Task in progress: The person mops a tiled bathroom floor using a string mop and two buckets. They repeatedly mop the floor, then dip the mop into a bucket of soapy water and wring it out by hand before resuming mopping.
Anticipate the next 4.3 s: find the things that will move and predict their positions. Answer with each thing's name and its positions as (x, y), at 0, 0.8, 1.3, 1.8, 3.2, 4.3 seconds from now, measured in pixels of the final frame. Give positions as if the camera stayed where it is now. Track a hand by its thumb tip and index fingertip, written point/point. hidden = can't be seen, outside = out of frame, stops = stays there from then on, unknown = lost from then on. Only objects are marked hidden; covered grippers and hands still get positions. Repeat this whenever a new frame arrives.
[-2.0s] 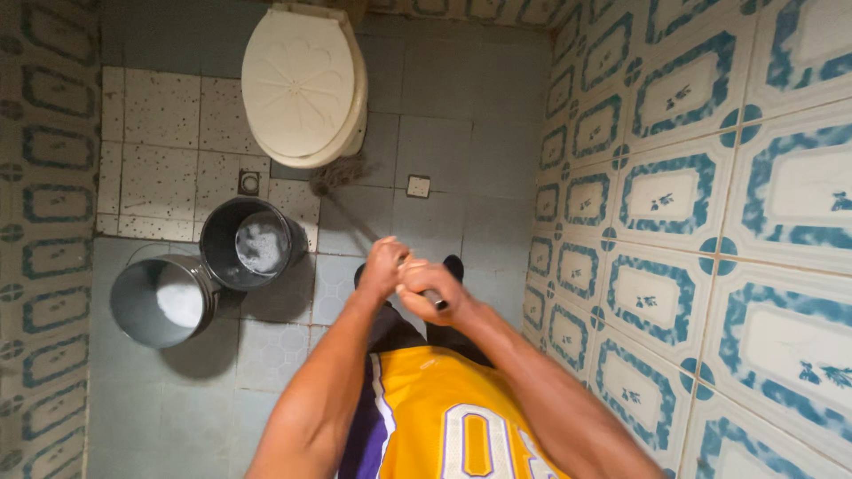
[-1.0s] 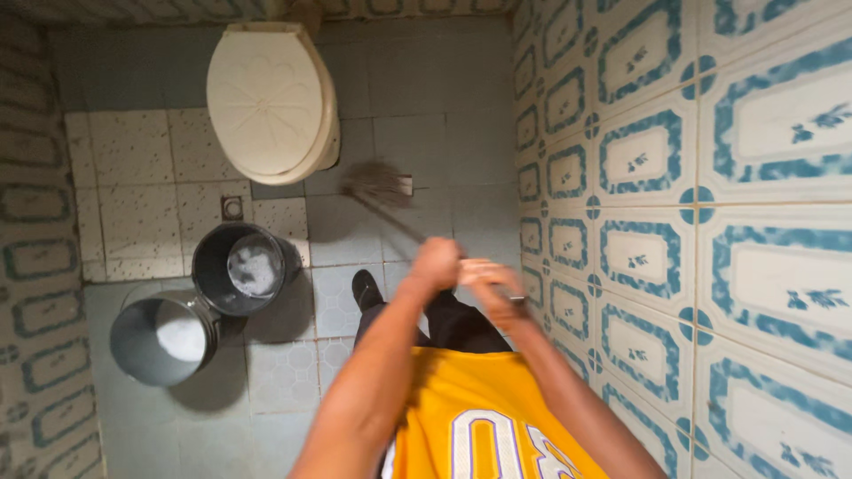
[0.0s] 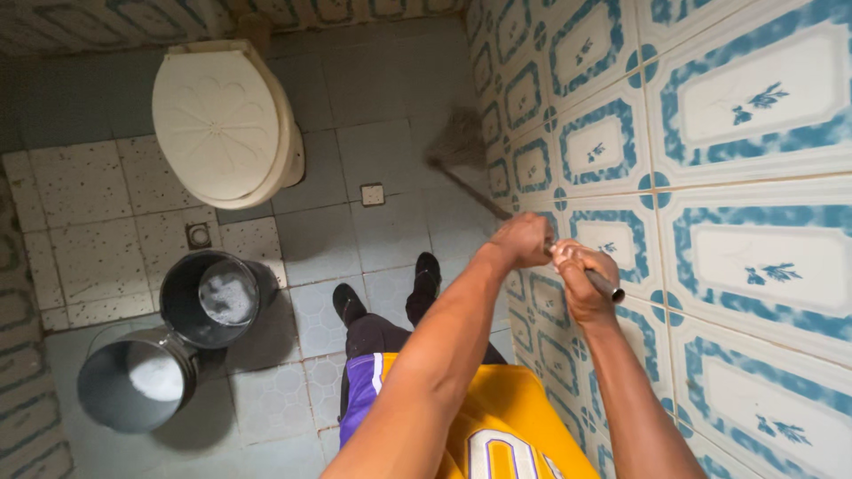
string mop with metal handle: (493, 208) (421, 198) (479, 223) (381, 231) (478, 275) (461, 252)
left hand: (550, 253)/(542, 244) (484, 226)/(480, 220) (539, 266)/(534, 256) (433, 259)/(430, 255) (233, 303)/(238, 299) (255, 273)/(265, 269)
right hand: (557, 256)/(559, 274) (482, 239)/(492, 249) (533, 268)/(539, 286) (457, 307)/(454, 287) (504, 345)/(512, 362) (509, 326)/(520, 332)

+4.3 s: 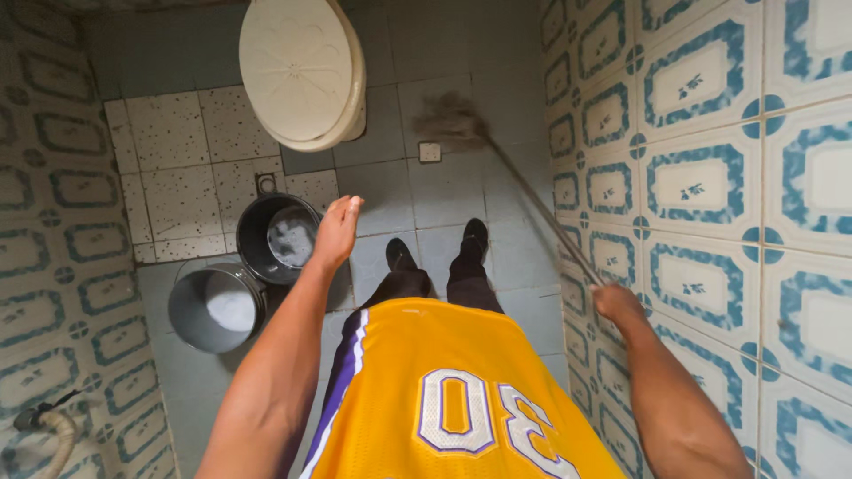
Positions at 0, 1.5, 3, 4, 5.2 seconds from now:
string mop with metal handle: (539, 206) (547, 195) (449, 222) (555, 232) (547, 206)
left hand: (354, 204)/(358, 204) (328, 255)/(335, 256) (310, 291)/(318, 290) (347, 253)/(353, 253) (333, 277)/(340, 276)
right hand: (587, 282)/(596, 290) (553, 272)/(563, 282) (486, 278)/(501, 290) (564, 330)/(576, 339) (589, 279)/(602, 299)

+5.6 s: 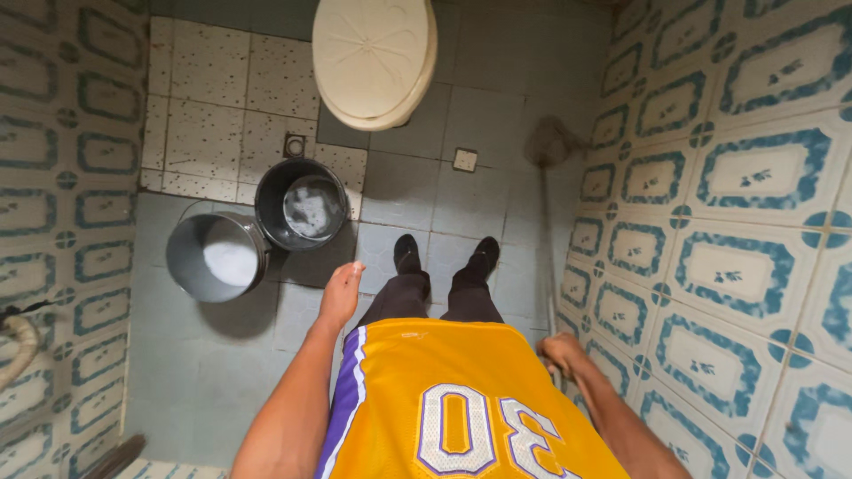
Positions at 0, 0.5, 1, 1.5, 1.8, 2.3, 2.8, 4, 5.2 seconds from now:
string mop with metal handle: (549, 253) (425, 214) (558, 241) (526, 257) (470, 224) (556, 218) (580, 209) (555, 190) (498, 181)
left hand: (356, 267)/(361, 269) (321, 283)/(328, 285) (356, 263)/(360, 264) (354, 264)/(359, 265) (341, 274)/(346, 276) (386, 258)/(382, 256) (542, 267)/(533, 274) (501, 240)/(487, 245) (428, 234)/(431, 229)
right hand: (541, 349)/(545, 354) (477, 263)/(488, 268) (599, 324)/(606, 336) (542, 350)/(546, 356) (496, 300)/(507, 310) (551, 262)/(554, 274) (575, 273)/(563, 271) (592, 367)/(589, 366) (517, 369)/(512, 371)

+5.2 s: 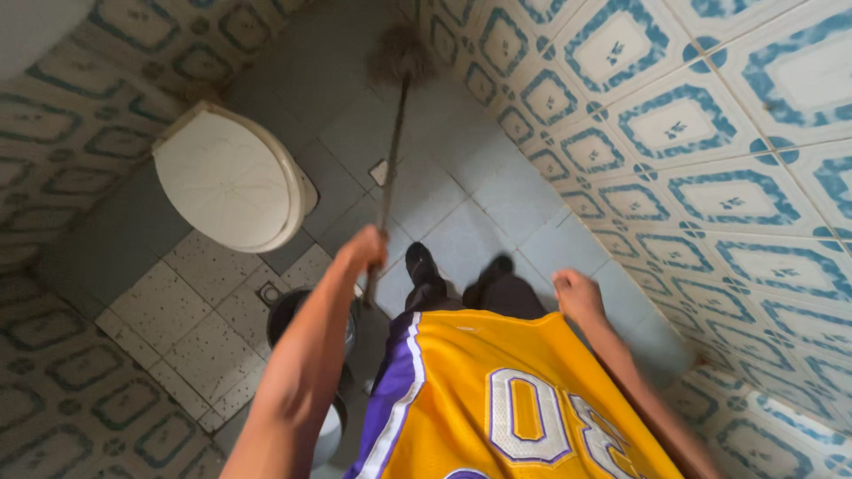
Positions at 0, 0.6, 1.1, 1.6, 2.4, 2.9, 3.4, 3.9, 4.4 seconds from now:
string mop with metal handle: (394, 157) (379, 137) (451, 159) (305, 212) (414, 127) (280, 182) (350, 145) (460, 94) (315, 296)
left hand: (385, 246)/(386, 240) (346, 161)/(367, 172) (505, 233)/(500, 230) (267, 280)/(297, 278) (446, 174)/(449, 173) (290, 236)/(299, 235) (299, 186)/(309, 184) (515, 118)/(507, 135) (280, 374)/(297, 374)
right hand: (553, 277)/(553, 283) (555, 353)/(555, 360) (566, 320)/(564, 324) (568, 325)/(567, 328) (570, 327)/(566, 329) (528, 230)/(529, 233) (586, 202)/(587, 206) (618, 191)/(618, 193) (543, 172)/(545, 175)

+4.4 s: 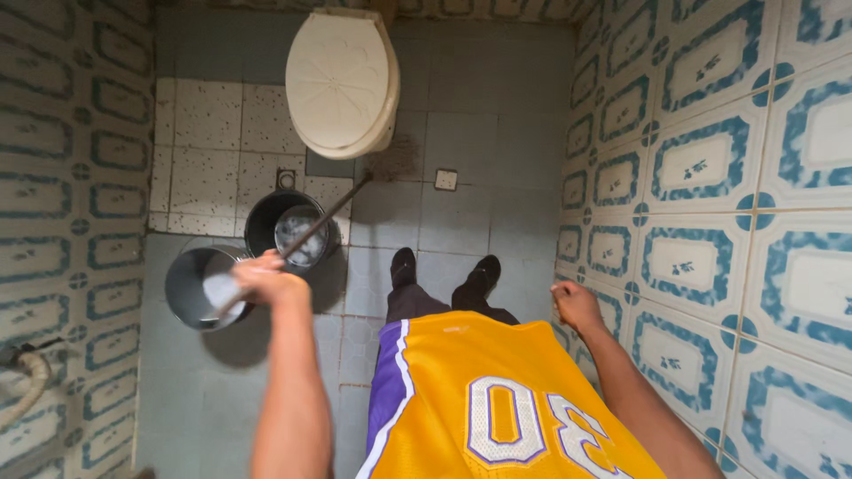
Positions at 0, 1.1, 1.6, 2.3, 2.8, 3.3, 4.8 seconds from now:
string mop with metal handle: (317, 226) (457, 212) (332, 196) (514, 210) (322, 204) (451, 200) (438, 195)
left hand: (242, 259)/(254, 270) (478, 254)/(465, 258) (271, 193)/(281, 212) (540, 259)/(525, 259) (282, 228)/(285, 240) (401, 191)/(406, 200) (380, 192)/(382, 203)
right hand: (552, 288)/(552, 291) (579, 330)/(575, 331) (560, 317)/(558, 320) (579, 358)/(577, 362) (555, 305)/(554, 308) (580, 337)/(578, 341) (578, 340)/(576, 344)

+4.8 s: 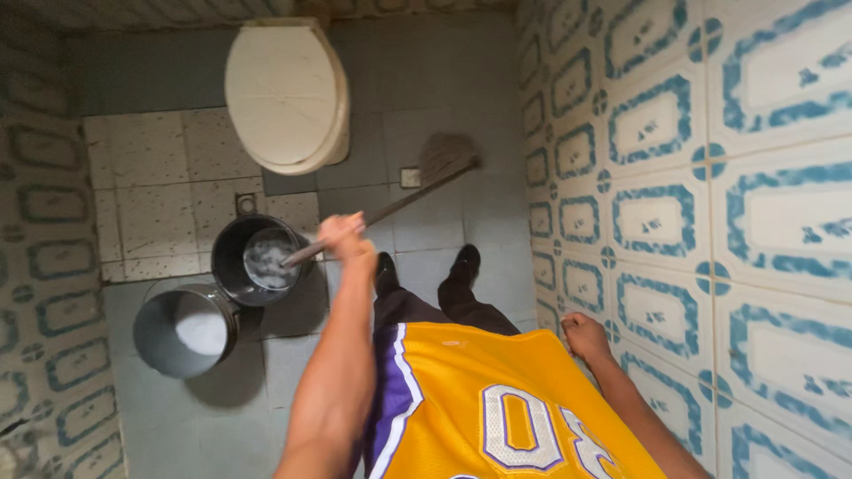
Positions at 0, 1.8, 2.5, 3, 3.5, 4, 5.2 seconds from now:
string mop with metal handle: (397, 206) (540, 207) (427, 178) (338, 223) (411, 154) (503, 208) (461, 163)
left hand: (336, 216)/(341, 225) (558, 262)/(552, 259) (450, 234)/(438, 233) (271, 286)/(286, 294) (365, 163)/(372, 178) (521, 262)/(512, 259) (419, 169)/(431, 183)
right hand: (563, 320)/(562, 324) (563, 342)/(561, 343) (550, 314)/(551, 318) (549, 305)/(549, 308) (584, 335)/(581, 340) (549, 305)/(550, 306) (589, 321)/(586, 324)

